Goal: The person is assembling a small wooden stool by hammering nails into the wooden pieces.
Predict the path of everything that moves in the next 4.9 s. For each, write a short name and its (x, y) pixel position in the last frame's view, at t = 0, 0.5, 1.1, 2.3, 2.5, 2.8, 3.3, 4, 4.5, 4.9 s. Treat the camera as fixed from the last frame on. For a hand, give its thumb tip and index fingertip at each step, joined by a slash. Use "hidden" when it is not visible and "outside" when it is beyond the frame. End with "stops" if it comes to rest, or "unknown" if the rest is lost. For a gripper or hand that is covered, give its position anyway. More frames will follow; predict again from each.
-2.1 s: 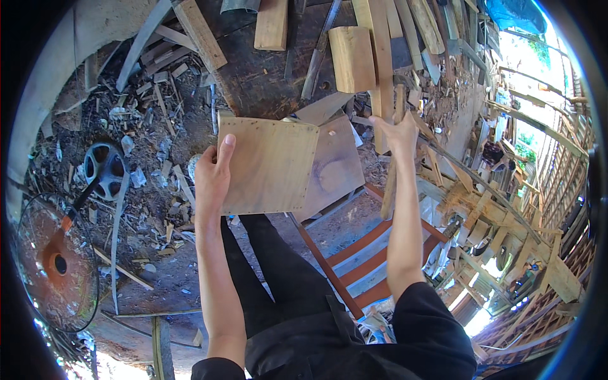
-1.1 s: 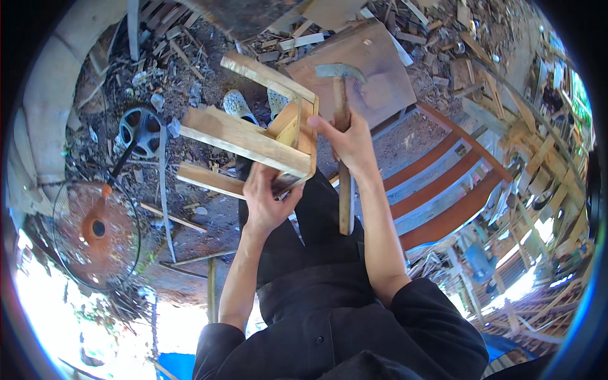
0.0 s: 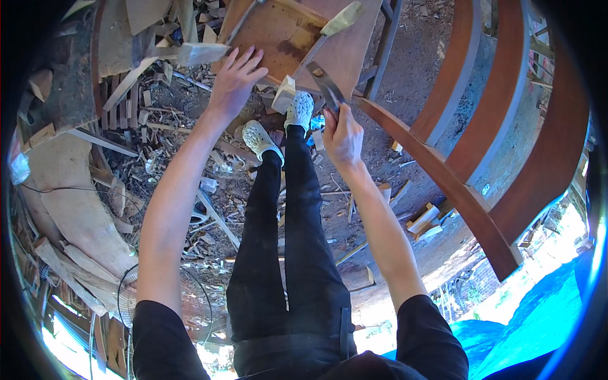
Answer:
small wooden stool: (275, 40) (274, 44) (281, 40) (283, 98) (293, 79) (306, 42) (315, 38) stops
claw hammer with wooden handle: (333, 103) (316, 102) (335, 86) (350, 166) (358, 165) (358, 164) (296, 71) (199, 44) (382, 71) (347, 75)
left hand: (255, 75)/(263, 68) (257, 72)/(259, 68) (259, 71)/(263, 66) (247, 89)/(255, 71) (212, 45)/(245, 39) (243, 8)/(264, 22) (268, 139)/(254, 114) (212, 108)/(181, 65) (270, 2)/(267, 14) outside
right hand: (325, 110)/(335, 102) (318, 112)/(328, 107) (321, 91)/(332, 95) (345, 150)/(340, 155) (356, 160)/(349, 162) (353, 161)/(348, 158) (295, 111)/(303, 71) (308, 23)/outside (373, 52)/(369, 60) (335, 58)/(345, 61)

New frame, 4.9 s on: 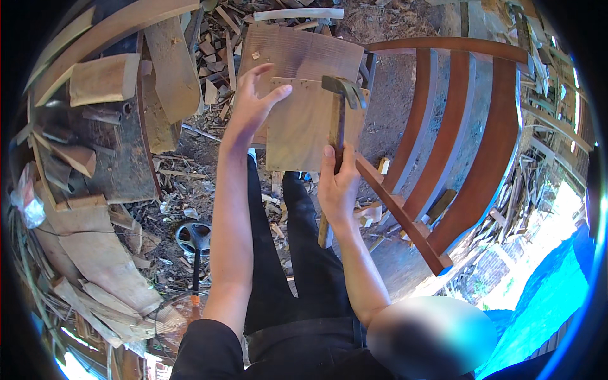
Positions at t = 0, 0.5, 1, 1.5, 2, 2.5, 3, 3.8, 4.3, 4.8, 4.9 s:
small wooden stool: (306, 125) (308, 129) (305, 131) (310, 131) (313, 129) (319, 129) (319, 141) (325, 106) (316, 100) (317, 104) (308, 111)
claw hammer with wooden handle: (334, 157) (318, 151) (322, 145) (333, 139) (346, 150) (359, 178) (359, 191) (360, 145) (366, 145) (346, 145) (331, 160)
left hand: (287, 86)/(277, 73) (295, 91)/(299, 71) (295, 94)/(287, 75) (297, 93)/(287, 72) (301, 94)/(289, 74) (302, 113)/(286, 85) (298, 150)/(283, 113) (315, 77)/(322, 57) (295, 54)/(300, 51) (333, 67)/(315, 63) (331, 65)/(305, 59)
right hand: (327, 149)/(332, 143) (306, 156)/(319, 146) (314, 154)/(324, 148) (314, 149)/(327, 144) (319, 148)/(332, 151) (336, 176)/(346, 174) (342, 186)/(346, 185) (345, 151)/(346, 149) (353, 144)/(352, 143) (339, 136)/(340, 141) (328, 156)/(331, 156)

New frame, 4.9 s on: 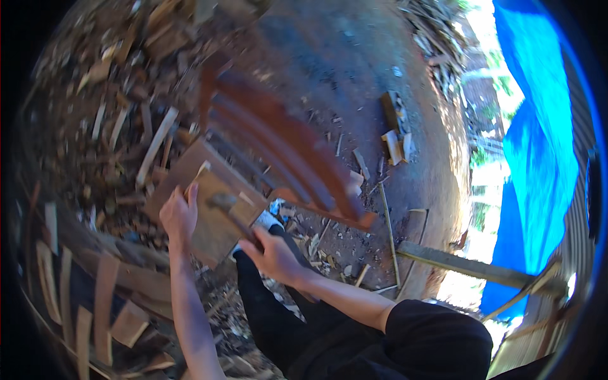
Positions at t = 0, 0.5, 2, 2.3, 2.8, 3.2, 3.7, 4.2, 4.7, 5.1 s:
small wooden stool: (219, 218) (213, 239) (448, 135) (421, 84) (391, 83) (374, 88) (371, 87) (379, 75) (389, 63) (399, 73)
claw hammer with wooden handle: (252, 237) (304, 255) (473, 149) (457, 104) (407, 94) (387, 95) (384, 94) (379, 86) (376, 101) (380, 138)
left hand: (194, 184)/(183, 194) (212, 233)/(197, 242) (483, 118)/(475, 111) (426, 49)/(415, 51) (406, 74)/(397, 72) (390, 84)/(381, 81) (383, 86)/(375, 84) (388, 80)/(385, 76) (401, 64)/(397, 59) (413, 72)/(408, 66)
right hand: (245, 241)/(252, 232) (285, 265)/(285, 248) (469, 143)/(458, 134) (450, 93)/(448, 97) (404, 90)/(401, 95) (386, 95)/(382, 99) (384, 97)/(380, 100) (380, 90)/(375, 90) (377, 107)/(371, 113) (377, 138)/(373, 146)

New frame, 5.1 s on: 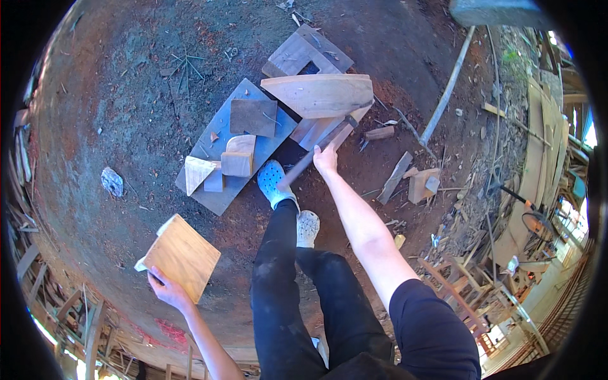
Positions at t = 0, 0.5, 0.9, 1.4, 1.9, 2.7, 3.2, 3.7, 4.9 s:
small wooden stool: (181, 258) (133, 100) (174, 71) (188, 61) (188, 61) (188, 61) (188, 61) (188, 61) (214, 46)
tapered curved wooden plank: (318, 95) (315, 95) (326, 71) (384, 70) stops
notched wooden board: (302, 57) (302, 57) (302, 57) (323, 84) (319, 83) (236, 141) stops
thick reddish-brown wooden block: (328, 49) (328, 49) (328, 49) (328, 49) (328, 49) (328, 49) (298, 57) (270, 34) (323, 25)
left hand: (150, 269)/(146, 270) (94, 122)/(105, 136) (147, 80)/(136, 96) (291, 70)/(318, 53) (293, 74)/(297, 65) (261, 98)/(255, 84) (260, 45)/(251, 38) (263, 55)/(247, 21) (202, 5)/(189, 26)
right hand: (314, 149)/(331, 145) (321, 124)/(319, 72) (339, 112)/(333, 68) (369, 73)/(390, 60) (321, 18)/(326, 16) (340, 78)/(341, 46) (322, 53)/(336, 35) (271, 11)/outside (353, 37)/outside

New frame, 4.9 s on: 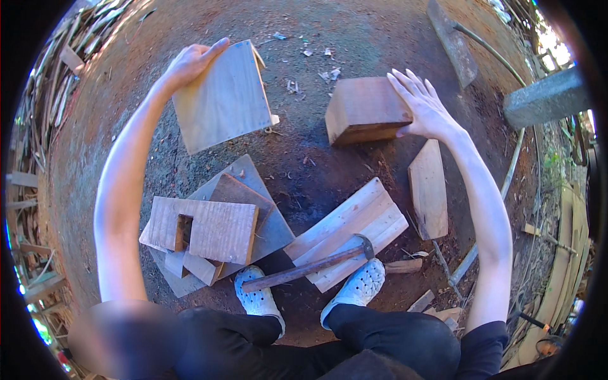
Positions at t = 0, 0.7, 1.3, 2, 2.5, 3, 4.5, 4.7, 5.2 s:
small wooden stool: (223, 98) (282, 105) (319, 118) (320, 108) (334, 115) (342, 115) (349, 106) (342, 106) (316, 90)
claw hammer with wooden handle: (310, 270) (310, 270) (310, 270) (310, 270) (310, 270) (324, 266) (356, 260) stops
thick reddish-brown wooden block: (368, 110) (395, 109) stops
left hand: (225, 42)/(212, 66) (297, 45)/(274, 69) (323, 49)/(288, 73) (332, 43)/(305, 55) (339, 48)/(307, 68) (336, 51)/(309, 52) (303, 100)/(297, 104) (295, 99)/(287, 102) (257, 68)/(265, 73)
right hand: (401, 131)/(392, 74) (459, 199)/(453, 203) (465, 240)/(459, 242) (439, 274)/(435, 274) (322, 275)/(329, 248) (327, 267)/(335, 258) (365, 239)/(369, 242) stops

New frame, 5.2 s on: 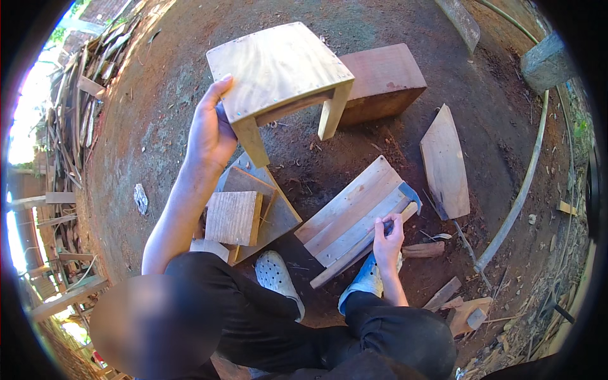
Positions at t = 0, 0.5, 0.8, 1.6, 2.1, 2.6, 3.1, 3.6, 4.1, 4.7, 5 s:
small wooden stool: (281, 81) (244, 58) (205, 63) (207, 89) (251, 123) (277, 114) (285, 98) (311, 98) (316, 96) (316, 91) (312, 92)
claw hammer with wooden handle: (369, 243) (368, 243) (368, 243) (370, 242) (372, 242) (380, 236) (359, 162) (380, 229) (395, 225) (386, 76) (401, 51)
left hand: (228, 75)/(243, 76) (204, 34)/(210, 39) (225, 66)/(199, 58) (184, 142)/(163, 122) (227, 91)/(242, 73) (272, 68)/(278, 79) (281, 51)/(286, 64) (315, 57)/(307, 69) (282, 99)/(286, 103) (285, 83)/(282, 83) (286, 81)/(284, 83)
right hand: (379, 219)/(383, 221) (380, 219)/(383, 219) (380, 219)/(383, 217) (382, 217)/(384, 216) (380, 219)/(383, 216) (380, 221)/(395, 207) (340, 149)/(352, 136) (396, 195)/(394, 184) (409, 196)/(410, 177) (380, 78)/(377, 41) (389, 61)/(382, 20)

